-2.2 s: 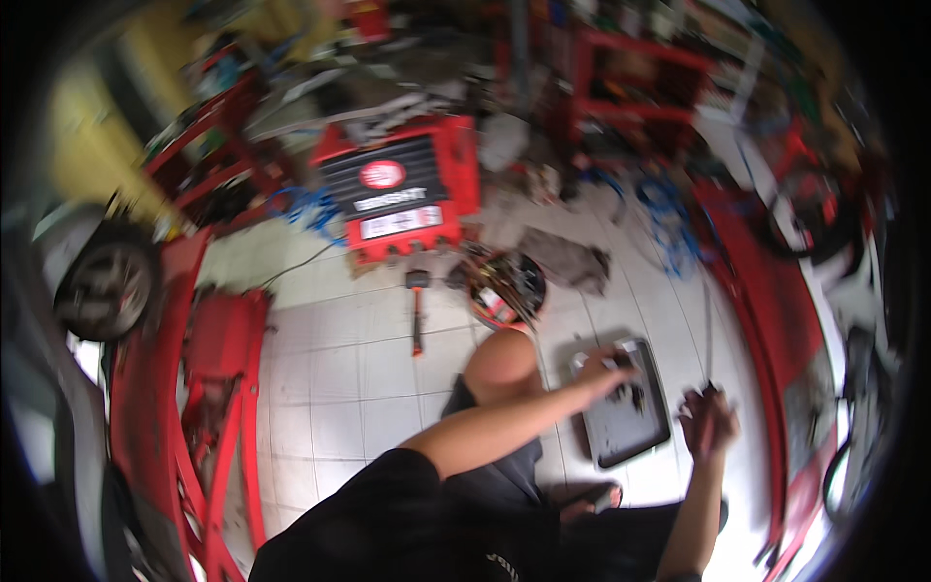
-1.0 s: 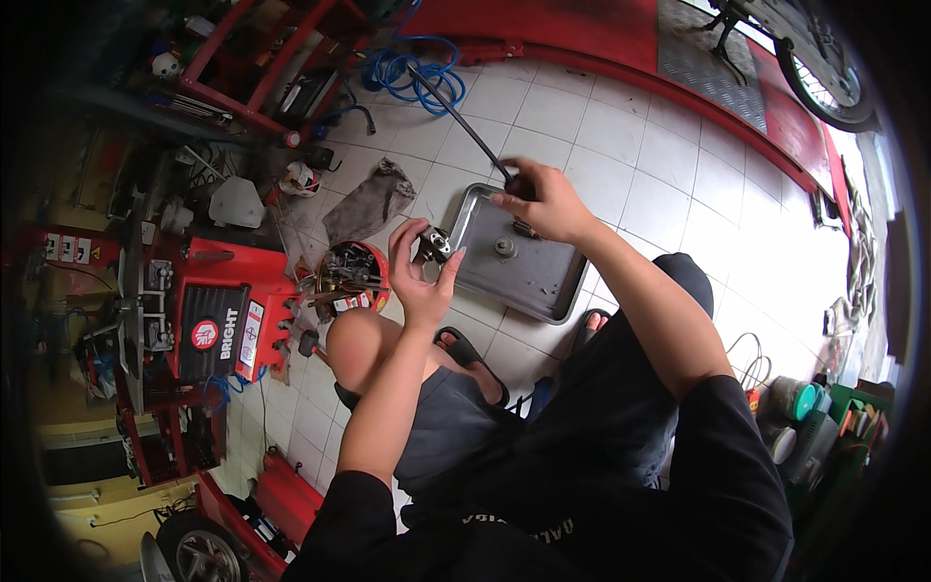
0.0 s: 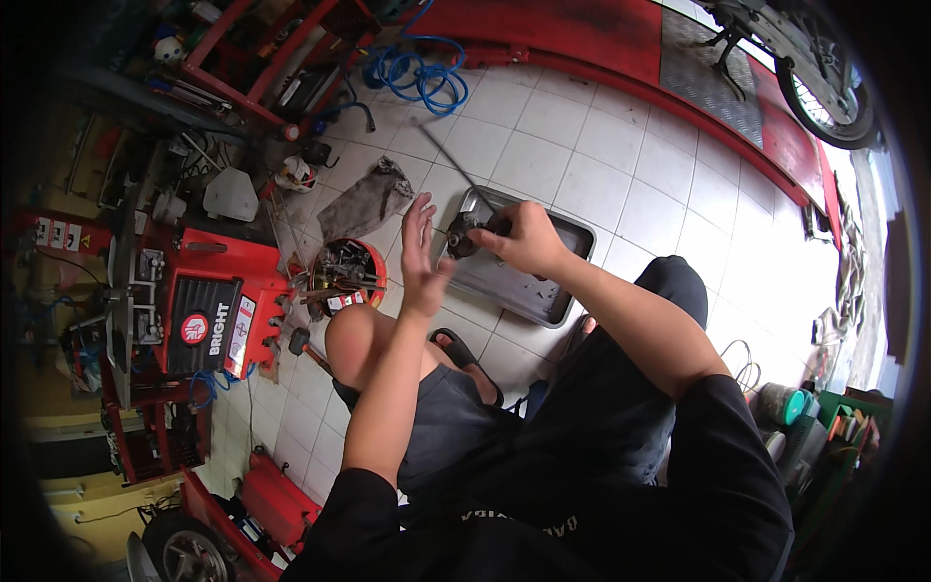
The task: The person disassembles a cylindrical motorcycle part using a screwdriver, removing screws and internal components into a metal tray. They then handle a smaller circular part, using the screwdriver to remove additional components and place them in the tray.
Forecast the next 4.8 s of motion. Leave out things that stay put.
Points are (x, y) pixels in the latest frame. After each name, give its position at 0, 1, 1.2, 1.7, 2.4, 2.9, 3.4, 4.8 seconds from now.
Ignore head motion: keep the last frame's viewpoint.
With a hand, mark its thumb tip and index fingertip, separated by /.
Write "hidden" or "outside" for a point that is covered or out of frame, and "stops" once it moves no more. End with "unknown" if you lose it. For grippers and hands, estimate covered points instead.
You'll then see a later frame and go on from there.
long screwdriver with dark red handle: (476, 189) (553, 166) (538, 167) (535, 182) (551, 178) (534, 225) (544, 250) (535, 304)
small circular metal motor part: (464, 233) (492, 179) (479, 189) (485, 206) (532, 214) (535, 270) (522, 268) hidden
left hand: (436, 255)/(424, 197) (326, 246)/(399, 195) (331, 241)/(403, 194) (415, 226)/(438, 217) (414, 235)/(434, 229) (502, 335)/(485, 297) (468, 251)/(453, 221) (474, 232)/(462, 209)
right hand: (477, 236)/(497, 237) (518, 181)/(523, 196) (503, 190)/(510, 207) (507, 199)/(518, 216) (532, 209)/(551, 210) (533, 262)/(550, 260) (531, 268)/(547, 274) (522, 292)/(538, 297)

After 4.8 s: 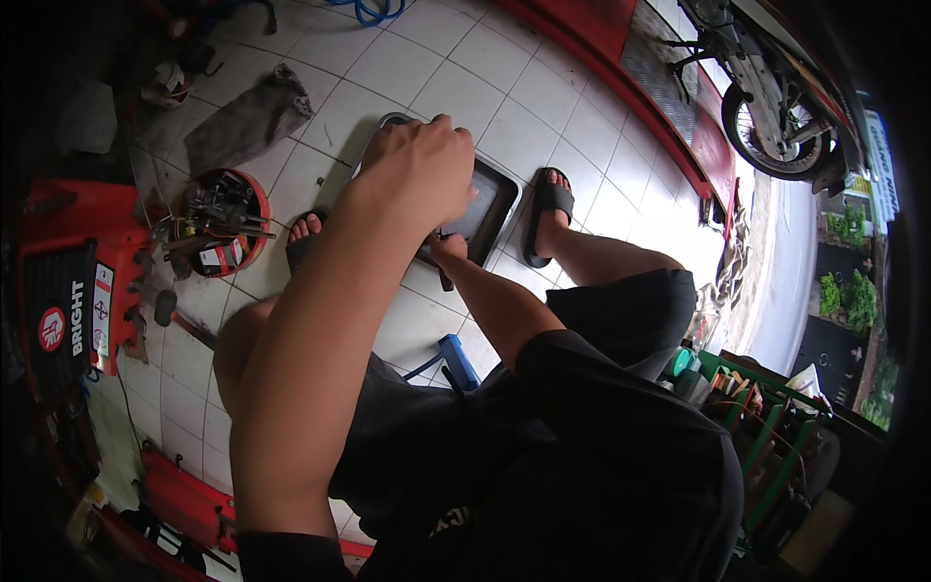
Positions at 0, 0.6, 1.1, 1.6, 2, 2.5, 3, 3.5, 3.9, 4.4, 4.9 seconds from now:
long screwdriver with dark red handle: (441, 250) (539, 137) (525, 168) (521, 176) (517, 183) (516, 183) (518, 183) (516, 182) stops
left hand: (465, 189)/(446, 154) (468, 161)/(449, 124) (442, 172)/(425, 128) (455, 175)/(440, 140) (460, 179)/(448, 140) (462, 182)/(449, 138) (460, 183)/(448, 137) outside/(538, 7) outside/(534, 9) unknown
right hand: (428, 237)/(443, 243) (567, 159)/(549, 133) (558, 197)/(548, 187) (559, 205)/(544, 190) (558, 206)/(538, 192) (555, 208)/(535, 191) (555, 206)/(537, 191) (551, 204)/(536, 189) (551, 204)/(534, 187) (543, 207)/(526, 187) (541, 210)/(526, 188)

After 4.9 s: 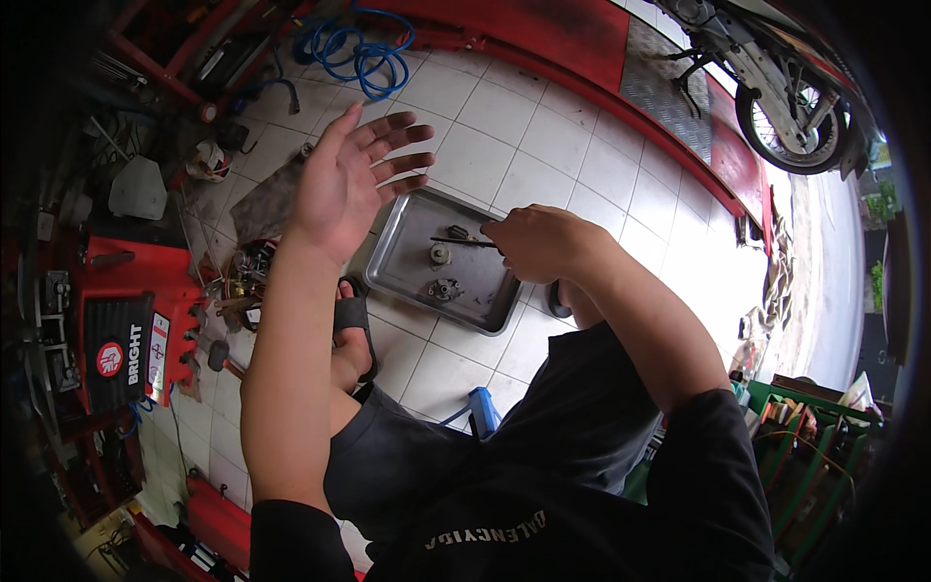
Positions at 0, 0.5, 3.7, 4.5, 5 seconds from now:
long screwdriver with dark red handle: (489, 244) (490, 247) hidden (452, 225) (454, 191)

